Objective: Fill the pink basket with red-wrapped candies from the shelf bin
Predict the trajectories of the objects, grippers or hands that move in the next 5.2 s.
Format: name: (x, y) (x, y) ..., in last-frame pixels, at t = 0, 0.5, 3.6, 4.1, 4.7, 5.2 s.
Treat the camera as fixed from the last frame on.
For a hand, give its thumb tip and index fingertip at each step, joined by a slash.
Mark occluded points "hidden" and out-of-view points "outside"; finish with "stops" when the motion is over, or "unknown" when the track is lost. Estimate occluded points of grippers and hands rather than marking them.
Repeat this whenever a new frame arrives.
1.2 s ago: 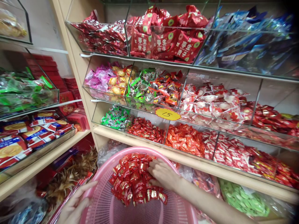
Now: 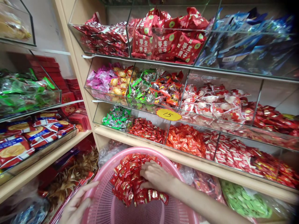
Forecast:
handful of red-wrapped candies: hidden hidden (146, 133) (147, 135) (148, 131) (141, 169)
right hand: (141, 190)/(144, 180) (141, 186)/(145, 177) (143, 133)/(148, 134) (143, 139)/(146, 134) (147, 131)/(149, 131) (143, 179)/(141, 172)

